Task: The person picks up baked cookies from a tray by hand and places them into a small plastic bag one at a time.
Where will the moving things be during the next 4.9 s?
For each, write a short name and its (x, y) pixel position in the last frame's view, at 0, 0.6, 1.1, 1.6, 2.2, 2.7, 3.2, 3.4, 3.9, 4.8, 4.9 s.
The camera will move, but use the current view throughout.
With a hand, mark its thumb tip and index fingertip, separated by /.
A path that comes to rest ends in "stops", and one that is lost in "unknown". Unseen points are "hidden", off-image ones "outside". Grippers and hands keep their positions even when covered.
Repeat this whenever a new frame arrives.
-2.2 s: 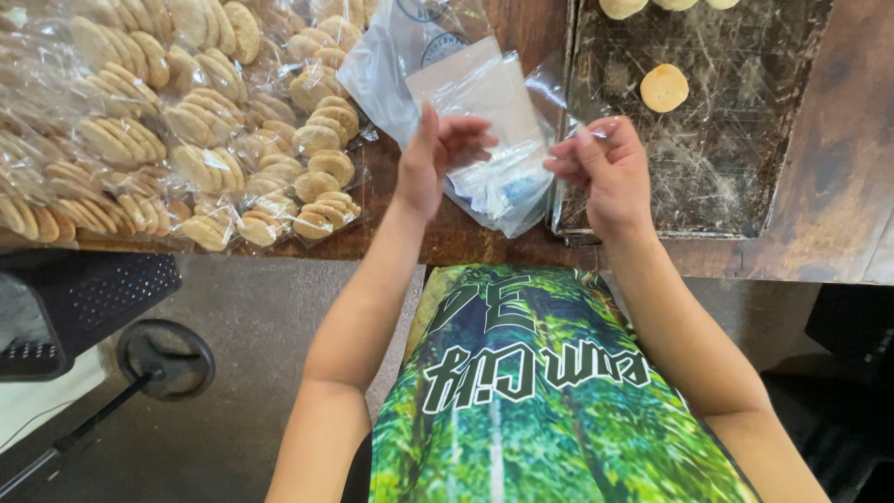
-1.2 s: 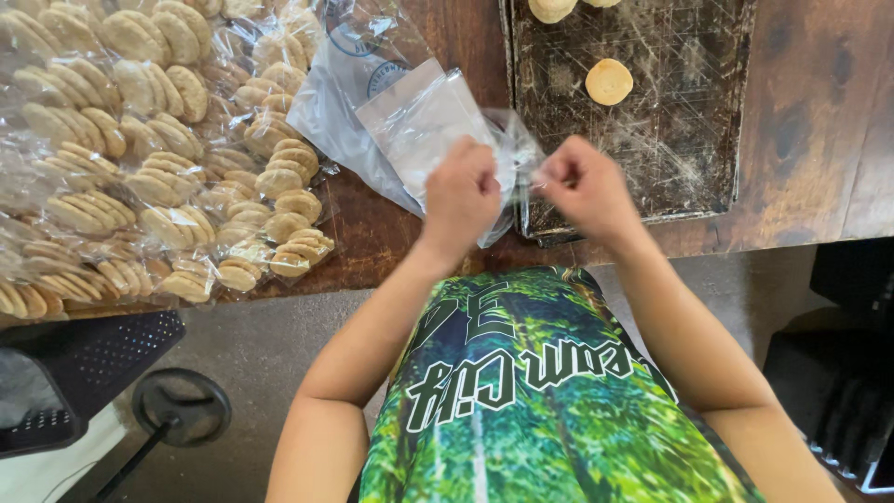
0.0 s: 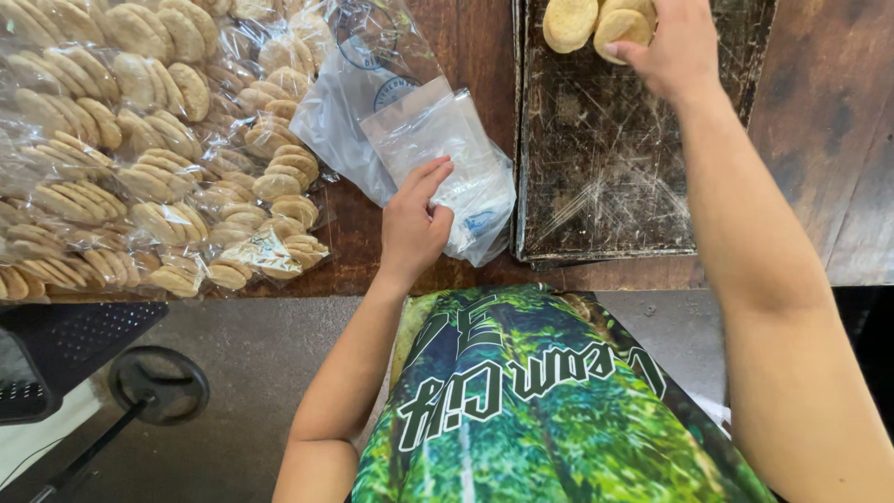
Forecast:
small clear plastic bag: (475, 193) (479, 180) (499, 168) (484, 178) (511, 154) (512, 156) (523, 160) (521, 157) (520, 169) (496, 210) (490, 253)
round golden cookie: (622, 38) (591, 68) (579, 142) (603, 156) hidden hidden hidden hidden hidden hidden hidden
stack of round golden cookies: (626, 20) (602, 55) (594, 130) (609, 149) (524, 175) (509, 158) (499, 174) (500, 169) (502, 176) (485, 213) (485, 257)
round golden cookie: hidden hidden hidden (642, 119) (641, 90) stops
left hand: (438, 206)/(451, 164) (447, 201)/(460, 162) (464, 189)/(477, 146) (448, 198)/(462, 158) (511, 210)/(538, 164) (514, 192)/(491, 116) (465, 162)/(508, 157) (475, 176)/(497, 148) (466, 176)/(513, 168) (459, 229)/(506, 197) (453, 272)/(502, 233)
right hand: (612, 49)/(643, 6) (591, 75)/(619, 51) (577, 157)/(615, 129) (608, 163)/(641, 132) (535, 190)/(568, 157) (520, 220)/(538, 191) (564, 166)/(548, 171) (556, 171)/(548, 185) (558, 217)/(564, 216) (527, 216)/(514, 164) (526, 239)/(480, 200)

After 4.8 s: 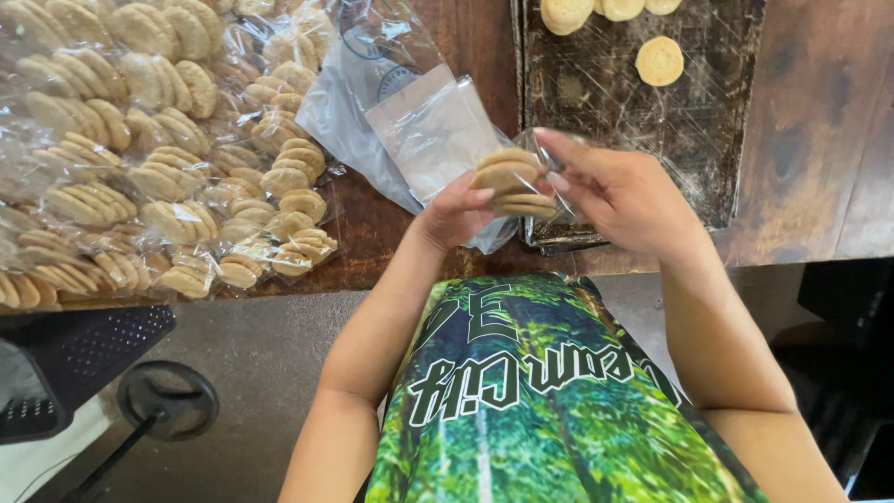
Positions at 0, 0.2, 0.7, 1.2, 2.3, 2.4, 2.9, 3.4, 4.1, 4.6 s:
small clear plastic bag: (522, 182) (517, 224) (196, 103) hidden hidden hidden hidden hidden hidden hidden
small clear plastic bag: hidden hidden hidden hidden (467, 148) (471, 153) (547, 122) (525, 211) (491, 153) (484, 149)
stack of round golden cookies: (513, 183) (515, 226) (203, 102) hidden hidden hidden hidden hidden hidden hidden
round golden cookie: (659, 61) (659, 61) (659, 61) (659, 61) (659, 61) (659, 61) (659, 61) (659, 61) (671, 48) outside
stack of round golden cookies: (622, 7) (622, 7) (622, 7) (622, 7) (622, 7) (622, 7) (622, 7) (622, 7) (622, 7) outside
left hand: (486, 201)/(532, 170) (481, 244)/(528, 206) (154, 131)/(176, 99) unknown
right hand: (555, 185)/(542, 134) (554, 209)/(509, 169) (598, 135)/(598, 114) (583, 157)/(580, 137) (515, 213)/(515, 165) (522, 196)/(523, 175) (617, 123)/(626, 119) (532, 192)/(540, 186) (639, 103)/(653, 55) (672, 3)/outside

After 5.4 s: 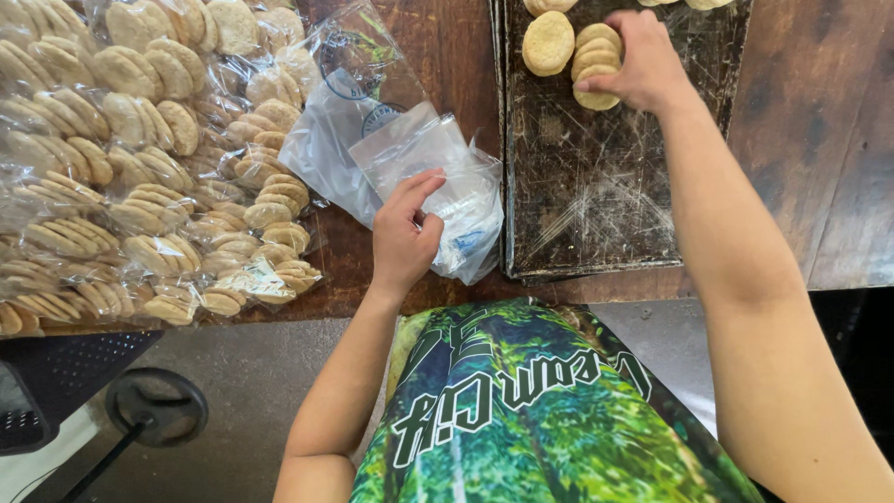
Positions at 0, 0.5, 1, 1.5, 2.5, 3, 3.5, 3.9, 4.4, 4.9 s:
small clear plastic bag: (464, 196) (482, 151) (501, 200) (507, 192) (488, 219) (201, 168) hidden hidden hidden hidden
round golden cookie: (596, 88) (540, 223) hidden hidden hidden hidden hidden hidden hidden hidden
stack of round golden cookies: (598, 64) (537, 201) (503, 222) (501, 217) (466, 256) (203, 173) hidden hidden hidden hidden
left hand: (428, 214)/(442, 179) (476, 203)/(491, 153) (497, 244)/(506, 176) (479, 201)/(451, 155) (431, 234)/(456, 191) (163, 196)/(181, 167) outside (268, 154)/(261, 149) (403, 209)/(396, 207) (427, 217)/(433, 192)
right hand: (579, 89)/(607, 24) (531, 203)/(555, 159) (525, 209)/(557, 177) (517, 204)/(519, 208) (535, 204)/(560, 231) (539, 198)/(552, 190) (530, 203)/(538, 195) (456, 258)/(465, 240) (433, 253)/(439, 208) (516, 178)/(506, 196)

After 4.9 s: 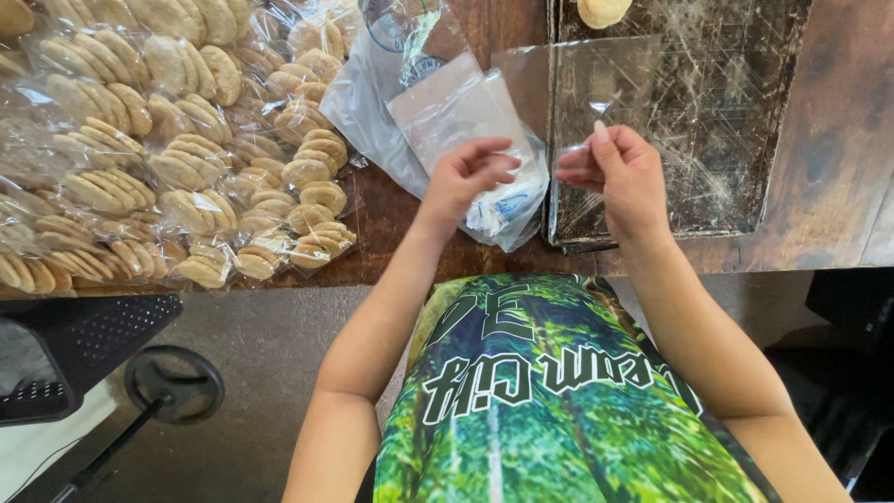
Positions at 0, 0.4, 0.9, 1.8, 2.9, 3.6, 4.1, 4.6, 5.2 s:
small clear plastic bag: (576, 87) (576, 121) (563, 148) (501, 153) (567, 117) (537, 131) (549, 132) (536, 149) (537, 169)
stack of round golden cookies: (602, 10) (602, 10) (602, 10) outside (581, 148) (543, 129) (526, 148) (517, 164) (527, 170)
left hand: (500, 172)/(506, 148) (519, 167)/(521, 158) (519, 157)/(508, 188) (454, 163)/(465, 126) (548, 173)/(567, 107) (540, 161)/(533, 98) (489, 135)/(526, 132) (496, 125)/(525, 126) (512, 158)/(522, 119)
right hand: (601, 132)/(587, 151) (603, 146)/(592, 169) (617, 136)/(630, 126) (601, 16)/outside (561, 169)/(599, 138) (546, 177)/(556, 170) (591, 147)/(572, 163) (566, 172)/(579, 168) (575, 173)/(573, 146)

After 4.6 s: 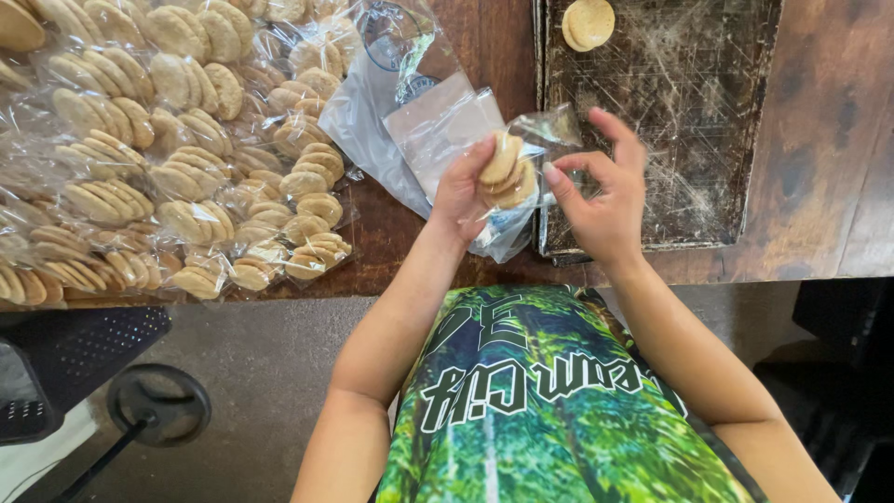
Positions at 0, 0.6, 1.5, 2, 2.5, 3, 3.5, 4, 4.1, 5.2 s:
small clear plastic bag: (525, 156) (526, 175) (517, 145) (448, 185) hidden hidden hidden hidden hidden hidden
small clear plastic bag: hidden hidden hidden hidden hidden hidden hidden (534, 119) (533, 119) (546, 189)
stack of round golden cookies: (507, 170) (517, 176) (494, 164) (422, 196) hidden hidden hidden hidden hidden hidden
left hand: (487, 133)/(514, 135) (502, 165)/(512, 128) (491, 183)/(507, 137) (388, 181)/(406, 184) (5, 59)/outside (378, 137)/(368, 115) (453, 161)/(449, 159) (458, 167)/(478, 162) (474, 174)/(481, 165) (518, 207)/(523, 202)
right hand: (554, 178)/(566, 174) (563, 179)/(560, 154) (548, 173)/(550, 155) (528, 180)/(523, 165) (608, 149)/(608, 134) (494, 224)/(496, 204) (503, 212)/(509, 166) (567, 139)/(563, 144) (573, 137)/(569, 142) (561, 170)/(579, 159)

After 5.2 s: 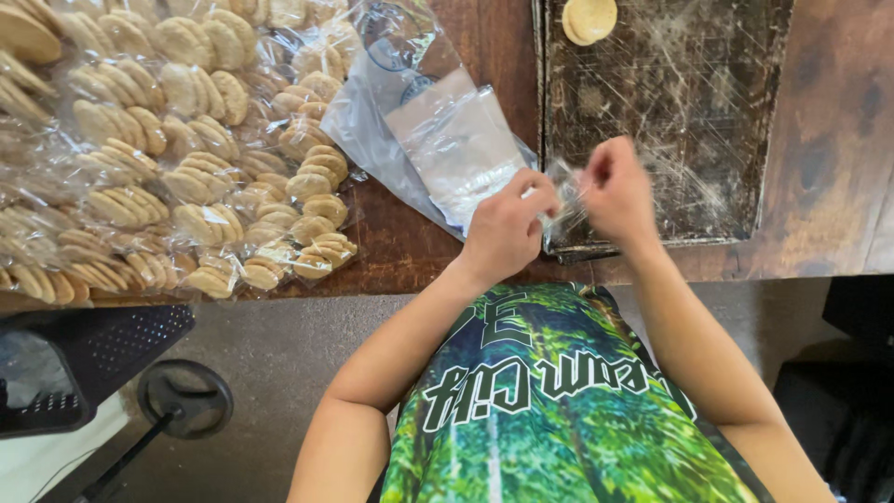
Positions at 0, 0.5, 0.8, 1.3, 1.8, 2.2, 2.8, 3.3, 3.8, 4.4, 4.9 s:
small clear plastic bag: (562, 196) (569, 186) (510, 179) (504, 178) (501, 168) (501, 174) (545, 143) (539, 143) (521, 152) (529, 156) (195, 127)
stack of round golden cookies: outside outside outside outside (698, 55) (684, 64) (568, 164) (546, 158) (520, 156) (512, 183) (195, 127)
round golden cookie: hidden hidden hidden hidden hidden (697, 45) (688, 61) stops
left hand: (534, 215)/(538, 210) (535, 208)/(553, 169) (477, 200)/(484, 158) (466, 195)/(474, 151) (470, 178)/(480, 132) (469, 187)/(481, 143) (533, 181)/(535, 118) (542, 220)/(580, 185) (500, 167)/(504, 91) (497, 185)/(497, 149) (139, 148)/(135, 126)
right hand: (576, 176)/(596, 165) (556, 228)/(536, 198) (572, 173)/(559, 143) outside (684, 82)/(713, 50) (673, 85)/(703, 63) (562, 178)/(580, 154) (540, 165)/(579, 143) (539, 210)/(553, 179) (568, 155)/(600, 166) (627, 131)/(659, 116)

